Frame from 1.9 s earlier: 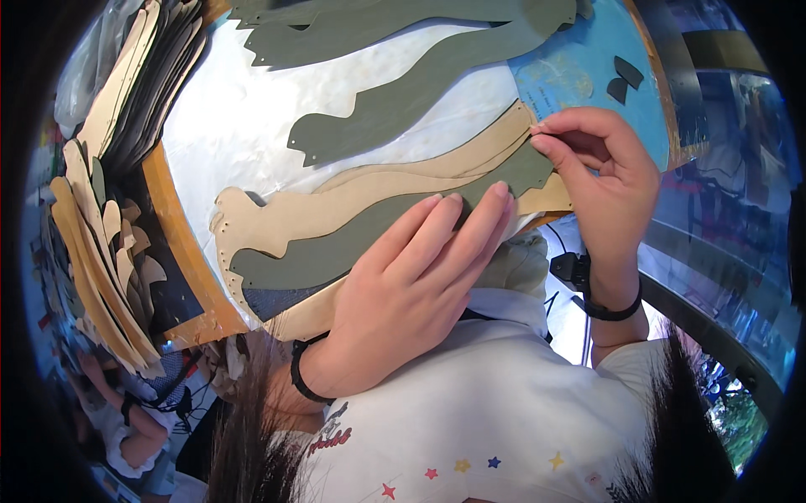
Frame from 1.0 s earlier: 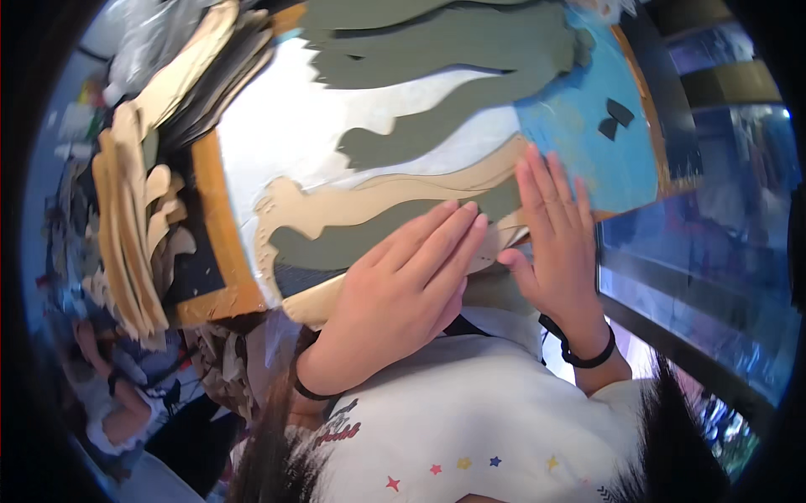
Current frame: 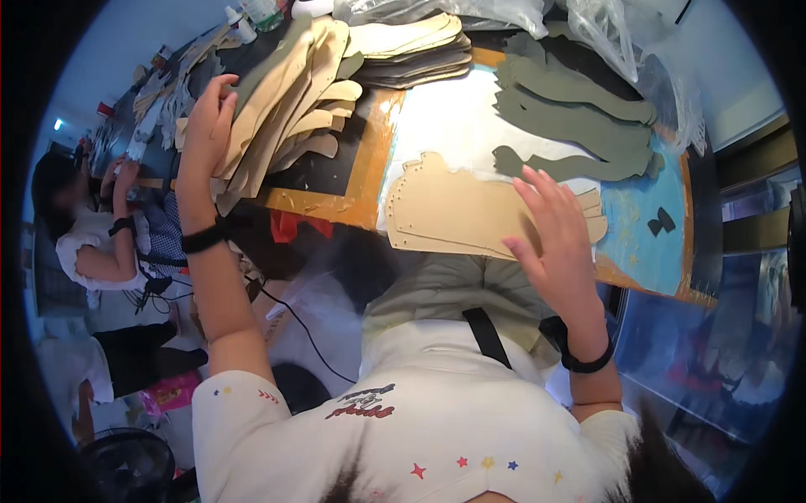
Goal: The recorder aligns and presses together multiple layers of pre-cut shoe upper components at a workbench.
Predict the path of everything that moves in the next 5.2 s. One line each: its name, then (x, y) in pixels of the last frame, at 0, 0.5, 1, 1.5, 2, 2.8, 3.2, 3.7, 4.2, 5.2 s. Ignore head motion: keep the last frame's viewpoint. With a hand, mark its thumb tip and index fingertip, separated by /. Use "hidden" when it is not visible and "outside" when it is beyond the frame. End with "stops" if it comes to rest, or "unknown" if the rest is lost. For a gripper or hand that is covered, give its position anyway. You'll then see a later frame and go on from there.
olive-green strip layered on a beige-backed black piece: (261, 80) (270, 109) stops
black shoe piece with beige backing: (485, 216) (485, 216) (481, 218) (478, 226) (474, 231) (468, 240) (472, 241) (490, 242) (493, 239) (502, 239)
left hand: (234, 90)/(234, 77) (434, 164)/(436, 138) (434, 165)/(435, 153) (436, 185)/(447, 169) (437, 216)/(447, 200) (459, 252)/(437, 205) (456, 248)/(447, 219) (448, 237)/(461, 224) (476, 246)/(474, 217) (480, 258)/(489, 219)
right hand: (510, 236)/(523, 182) (494, 243)/(527, 180) (495, 241)/(527, 180) (458, 211)/(482, 146) (458, 206)/(491, 140) (471, 218)/(465, 209) (475, 237)/(477, 228) (505, 229)/(508, 223) (499, 222)/(501, 218) (534, 238)/(533, 232)

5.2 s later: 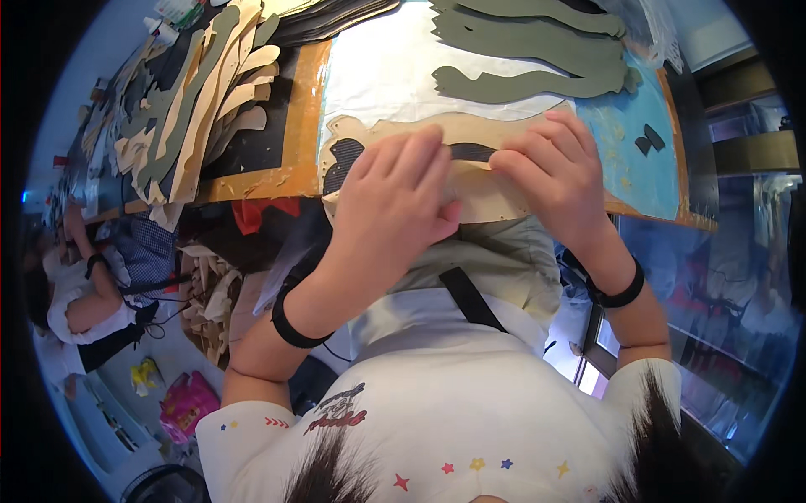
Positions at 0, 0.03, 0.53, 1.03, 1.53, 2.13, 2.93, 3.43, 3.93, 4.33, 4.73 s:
black shoe piece with beige backing: (469, 176) (475, 177) (482, 186) (488, 182) (479, 186) (462, 189) (519, 164) (504, 158) (505, 164) (500, 173) (498, 179)
wavy olive-green strip: (531, 84) (531, 84) (531, 84) (531, 84) (531, 84) (531, 84) (531, 84) (528, 83) (534, 51) (514, 141) (511, 147)
left hand: (447, 203)/(448, 156) (449, 201)/(453, 153) (468, 202)/(482, 160) (469, 198)/(482, 162) (464, 216)/(484, 164) (462, 222)/(485, 169) (452, 200)/(480, 167) (461, 205)/(477, 182) (466, 212)/(478, 190) (469, 212)/(477, 191) (469, 218)/(475, 197)
right hand: (507, 170)/(504, 162) (508, 169)/(504, 163) (514, 206)/(509, 202) (536, 195)/(549, 180) (571, 211)/(576, 206) (534, 245)/(565, 215) (582, 201)/(567, 172) (545, 121)/(538, 80) (549, 88)/(531, 39) (538, 176)/(507, 135) (530, 181)/(504, 141)

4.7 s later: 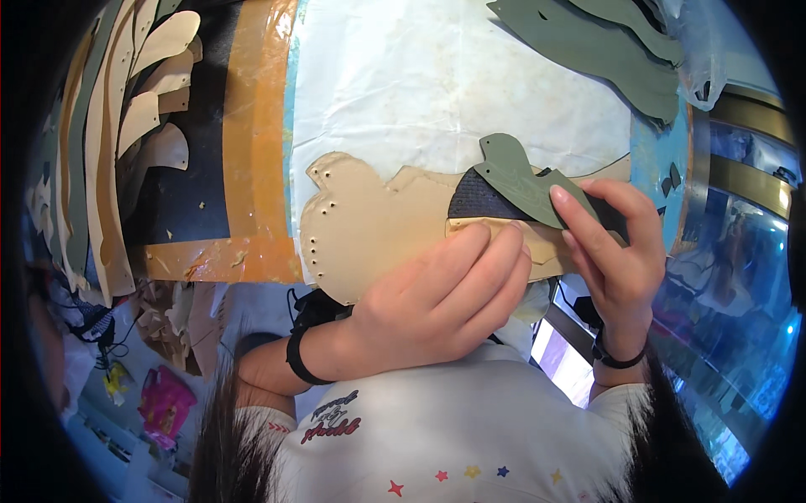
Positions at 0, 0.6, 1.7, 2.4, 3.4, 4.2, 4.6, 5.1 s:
black shoe piece with beige backing: (535, 233) (535, 237) (548, 239) (542, 241) (561, 234) (558, 247) stops
wavy olive-green strip: (560, 199) (554, 201) (553, 199) (549, 205) (544, 192) (547, 208) (547, 211) (555, 209)
left hand: (495, 277)/(506, 254) (493, 280)/(509, 258) (501, 275)/(527, 217) (480, 264)/(521, 225) (490, 261)/(559, 208) (536, 232)/(570, 213) (539, 236)/(584, 222) (533, 241)/(576, 224)
right hand: (565, 231)/(556, 192) (558, 234)/(548, 195) (560, 230)/(554, 184) (585, 239)/(591, 195) (603, 243)/(611, 202) (587, 262)/(600, 223) (588, 266)/(599, 225) (630, 228)/(652, 194)

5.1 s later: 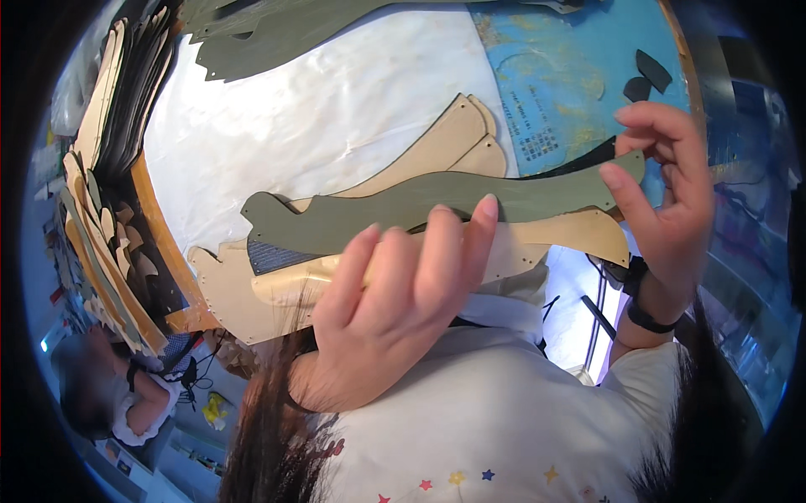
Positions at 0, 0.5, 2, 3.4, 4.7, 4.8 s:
black shoe piece with beige backing: (466, 236) (460, 238) (448, 238) (309, 405) (105, 281) (105, 281)
wavy olive-green strip: (435, 197) (442, 195) (441, 196) (228, 421) (86, 271) (86, 271)
left hand: (436, 238)/(479, 205) (481, 226)/(535, 208) (472, 234)/(533, 205) (286, 302)/(229, 307) (224, 243)/(174, 204) (252, 240)/(207, 199)
right hand: (601, 177)/(616, 116) (587, 171)/(606, 117) (607, 143)/(621, 144) (709, 356)/(762, 284) (384, 247)/(343, 189) (398, 236)/(349, 185)

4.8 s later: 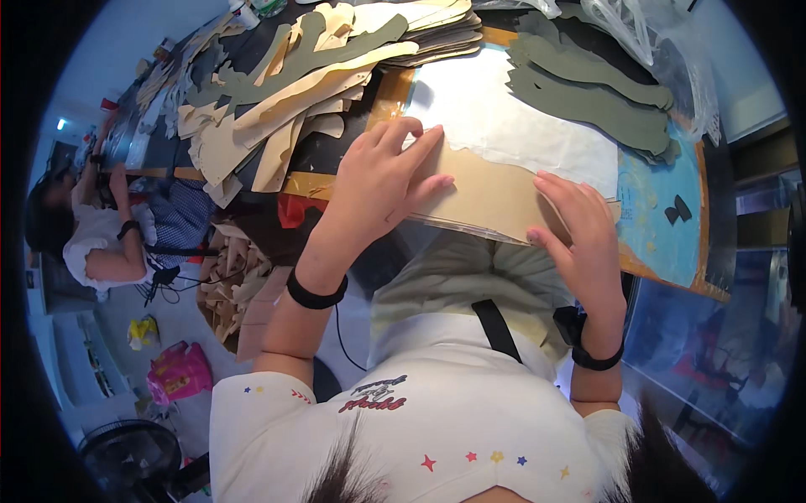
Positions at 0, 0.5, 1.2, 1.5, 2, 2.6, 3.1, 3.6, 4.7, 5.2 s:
black shoe piece with beige backing: (489, 197) (489, 197) (471, 198) (461, 199) (460, 204) (463, 209) (466, 206) (468, 207) (483, 209) (489, 209)
left hand: (441, 178)/(442, 131) (431, 165)/(436, 132) (422, 163)/(437, 138) (432, 149)/(430, 136) (425, 183)/(438, 165) (432, 180)/(425, 174) (434, 181)/(425, 177) (452, 194)/(437, 162) (438, 197)/(444, 177) (466, 189)/(470, 174)
right hand: (533, 232)/(541, 182) (538, 236)/(540, 191) (497, 226)/(490, 187) (480, 218)/(478, 189) (473, 216)/(473, 193) (463, 189)/(465, 164) (475, 172)/(473, 160) (484, 183)/(477, 171) (509, 196)/(509, 158) (504, 193)/(509, 153)

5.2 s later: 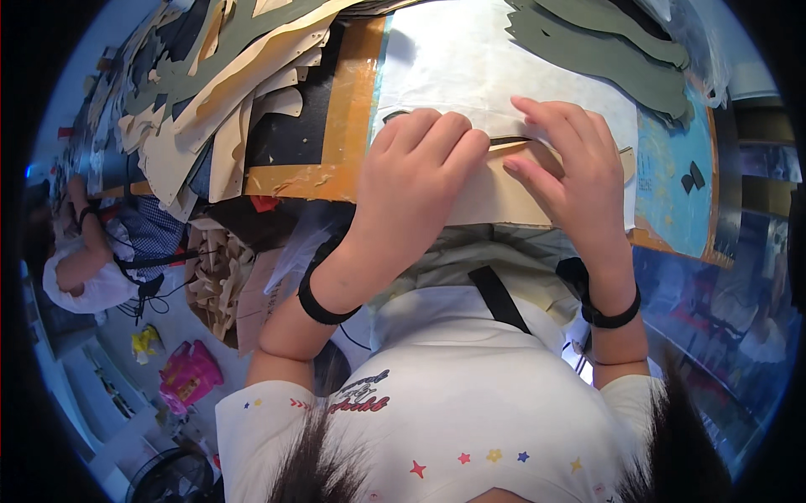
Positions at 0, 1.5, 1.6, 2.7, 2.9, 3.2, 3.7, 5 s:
black shoe piece with beige backing: (491, 181) (517, 186) (519, 187) (544, 193) (544, 190) (534, 191) (517, 184) (485, 194)
left hand: (465, 163)/(470, 146) (504, 185)/(506, 166) (504, 185)/(506, 165) (535, 194)/(536, 171) (535, 197)/(537, 172) (528, 206)/(542, 174) (506, 217)/(535, 177) (410, 239)/(421, 227)
right hand: (510, 163)/(515, 116) (557, 187)/(569, 169) (559, 187)/(571, 168) (576, 209)/(604, 188) (586, 197)/(610, 189) (607, 224)/(613, 219) (582, 234)/(603, 203) (470, 248)/(461, 213)

